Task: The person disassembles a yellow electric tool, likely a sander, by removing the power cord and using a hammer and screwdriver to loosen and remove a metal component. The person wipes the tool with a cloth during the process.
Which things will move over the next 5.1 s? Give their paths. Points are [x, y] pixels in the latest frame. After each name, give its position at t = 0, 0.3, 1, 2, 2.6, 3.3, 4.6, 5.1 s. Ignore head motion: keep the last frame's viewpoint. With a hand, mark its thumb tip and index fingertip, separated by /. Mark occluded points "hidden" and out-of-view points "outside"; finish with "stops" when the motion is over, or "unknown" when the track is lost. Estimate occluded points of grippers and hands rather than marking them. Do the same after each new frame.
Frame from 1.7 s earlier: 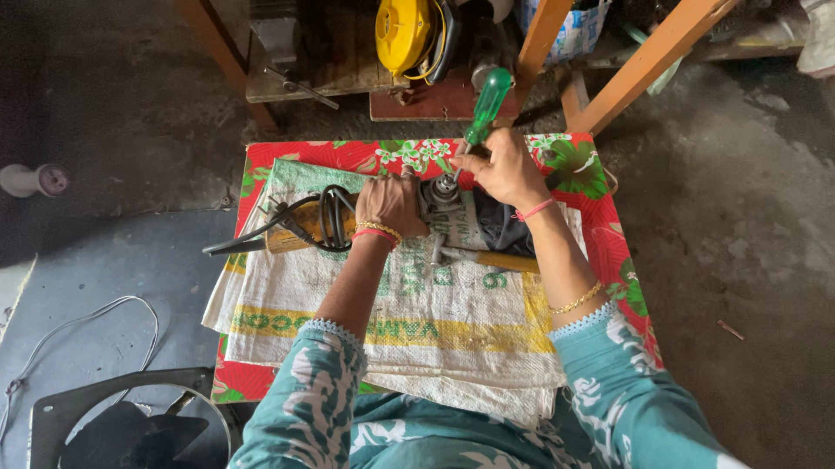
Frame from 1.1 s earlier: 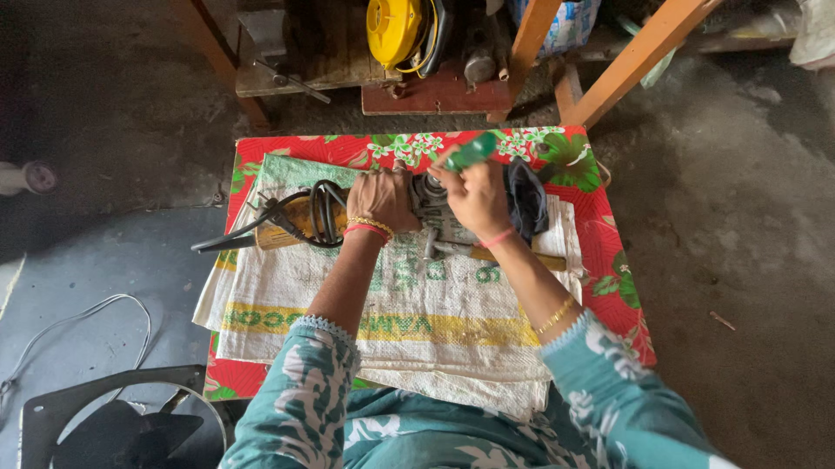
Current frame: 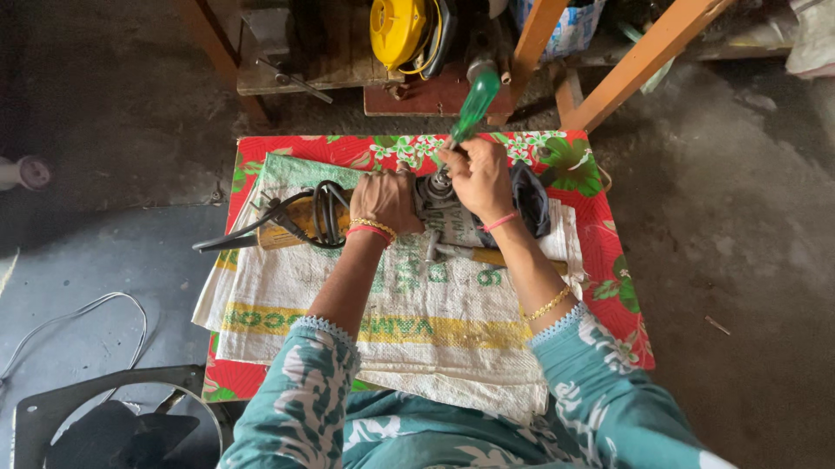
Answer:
green-handled screwdriver: [462, 132] [470, 185] [459, 167] [459, 128] [483, 135] [482, 138] [455, 119] [495, 136]
right hand: [443, 153]/[444, 153] [454, 183]/[454, 183] [441, 173]/[443, 178] [441, 148]/[443, 151] [457, 153]/[456, 156] [454, 159]/[457, 158] [445, 151]/[447, 155] [462, 151]/[459, 153]

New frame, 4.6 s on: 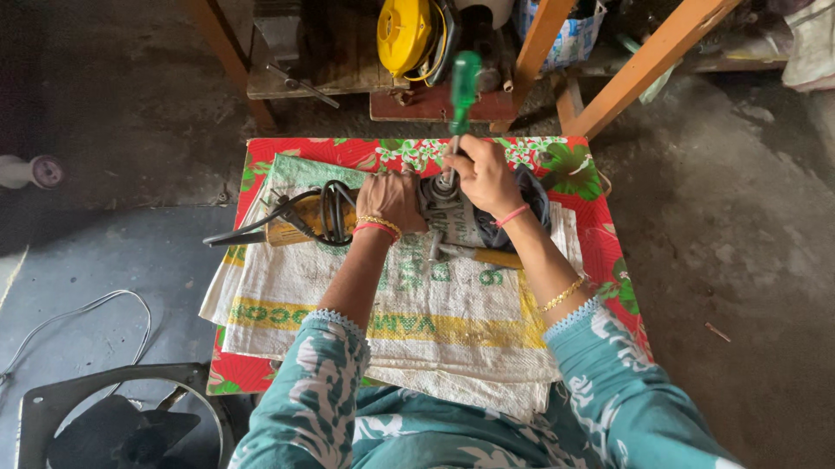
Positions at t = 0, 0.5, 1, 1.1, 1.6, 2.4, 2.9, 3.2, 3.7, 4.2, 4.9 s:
green-handled screwdriver: [458, 125] [497, 142] [467, 135] [463, 135] [466, 127] [467, 149] [481, 129] [482, 135] [493, 130] [472, 142] [483, 137]
right hand: [448, 156]/[450, 160] [465, 156]/[462, 157] [445, 156]/[446, 157] [442, 162]/[447, 162] [443, 149]/[457, 155] [442, 173]/[447, 172] [454, 149]/[454, 151] [455, 154]/[455, 152] [453, 153]/[464, 165] [449, 163]/[453, 160] [453, 156]/[455, 158]

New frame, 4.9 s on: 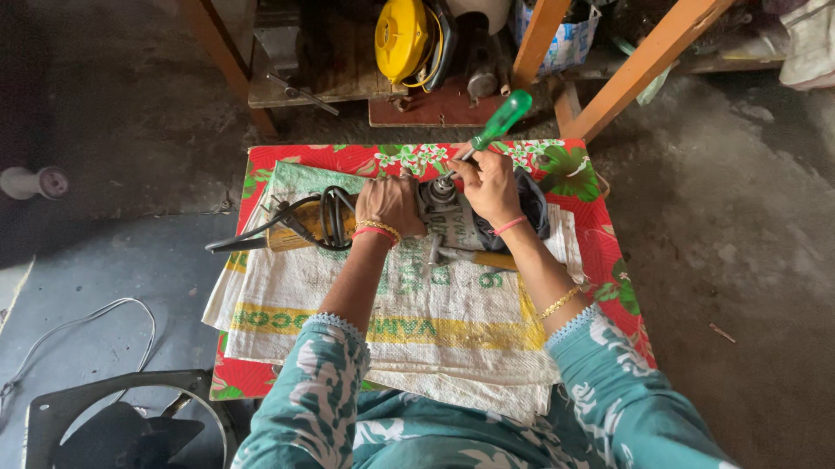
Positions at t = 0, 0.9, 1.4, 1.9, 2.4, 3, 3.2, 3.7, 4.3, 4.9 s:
green-handled screwdriver: [481, 141] [464, 131] [461, 130] [459, 140] [536, 121] [499, 162] [492, 162] [468, 156] [487, 157] [481, 166]
left hand: [417, 232]/[400, 196] [419, 230]/[402, 187] [421, 231]/[402, 187] [417, 232]/[398, 186] [420, 229]/[401, 178] [420, 230]/[401, 186] [418, 232]/[399, 181] [485, 171]/[462, 124] [496, 175]/[486, 145] [384, 239]/[370, 206]
right hand: [452, 161]/[455, 162] [439, 156]/[450, 161] [438, 162]/[446, 164] [438, 170]/[446, 173] [493, 143]/[491, 154] [466, 183]/[470, 186] [462, 184]/[467, 189] [466, 190]/[467, 192] [472, 112]/[468, 127] [514, 84]/[501, 135]

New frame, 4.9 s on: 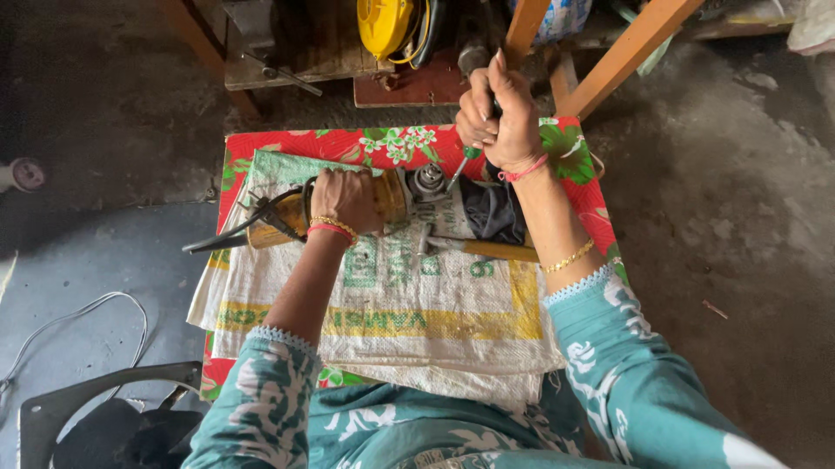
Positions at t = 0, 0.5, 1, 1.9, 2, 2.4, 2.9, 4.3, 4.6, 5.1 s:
green-handled screwdriver: [472, 149] [471, 154] [477, 152] [456, 158] [456, 155] [455, 157] [452, 155] [451, 164] [450, 165] [471, 167]
left hand: [376, 223]/[360, 189] [372, 226]/[360, 205] [374, 228]/[361, 197] [382, 221]/[370, 182] [383, 222]/[369, 182] [381, 222]/[369, 182] [379, 222]/[368, 181] [382, 225]/[370, 203] [381, 227]/[368, 205] [390, 221]/[367, 183]
right hand: [505, 60]/[493, 115] [504, 72]/[486, 124] [530, 71]/[504, 123] [488, 74]/[477, 121] [484, 70]/[476, 120] [482, 74]/[472, 122] [479, 71]/[466, 115] [486, 87]/[448, 130] [485, 87]/[446, 123] [531, 98]/[500, 121]

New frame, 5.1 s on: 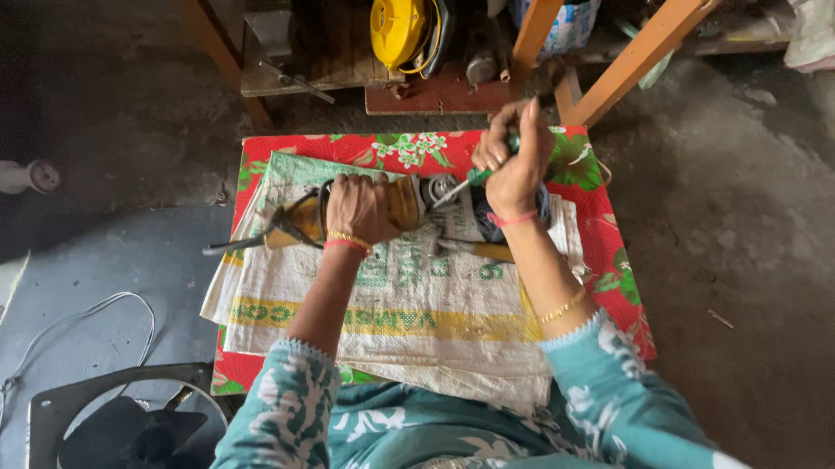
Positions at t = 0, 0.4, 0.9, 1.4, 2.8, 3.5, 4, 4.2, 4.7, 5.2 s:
green-handled screwdriver: [479, 173] [503, 169] [483, 166] [481, 163] [447, 166] [444, 135] [433, 132] [430, 135] [432, 133] [464, 144]
right hand: [538, 106]/[507, 129] [552, 99]/[540, 140] [511, 110]/[492, 154] [506, 104]/[487, 149] [435, 127]/[429, 151] [444, 47]/[437, 79] [429, 45]/[424, 78] [433, 46]/[426, 78] [436, 42]/[427, 68] [481, 67]/[477, 99]

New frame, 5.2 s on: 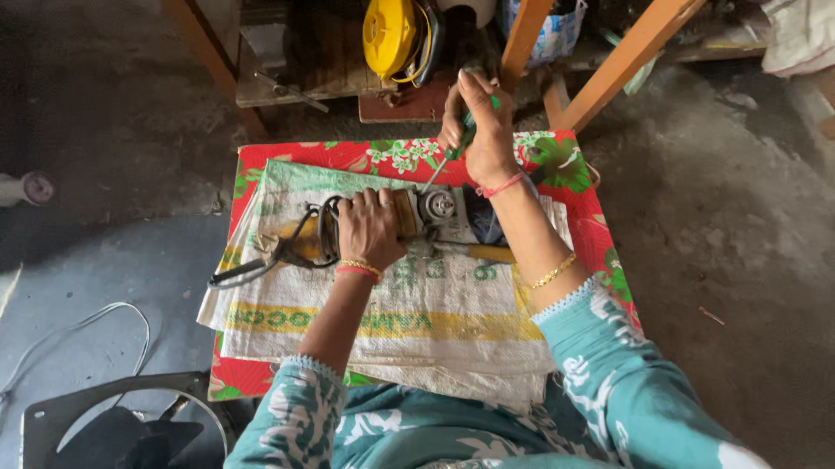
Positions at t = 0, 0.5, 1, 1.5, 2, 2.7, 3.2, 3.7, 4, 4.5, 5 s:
green-handled screwdriver: [457, 149] [489, 156] [487, 157] [482, 159] [480, 161] [467, 122] [460, 125] stops
right hand: [471, 74]/[468, 105] [538, 89]/[502, 130] [525, 100]/[495, 139] [522, 101]/[492, 142] [510, 101]/[493, 124] [477, 45]/[468, 48] [479, 36]/[459, 65] [476, 35]/[460, 67] [487, 33]/[470, 66] [486, 36]/[468, 69] [479, 36]/[464, 69]

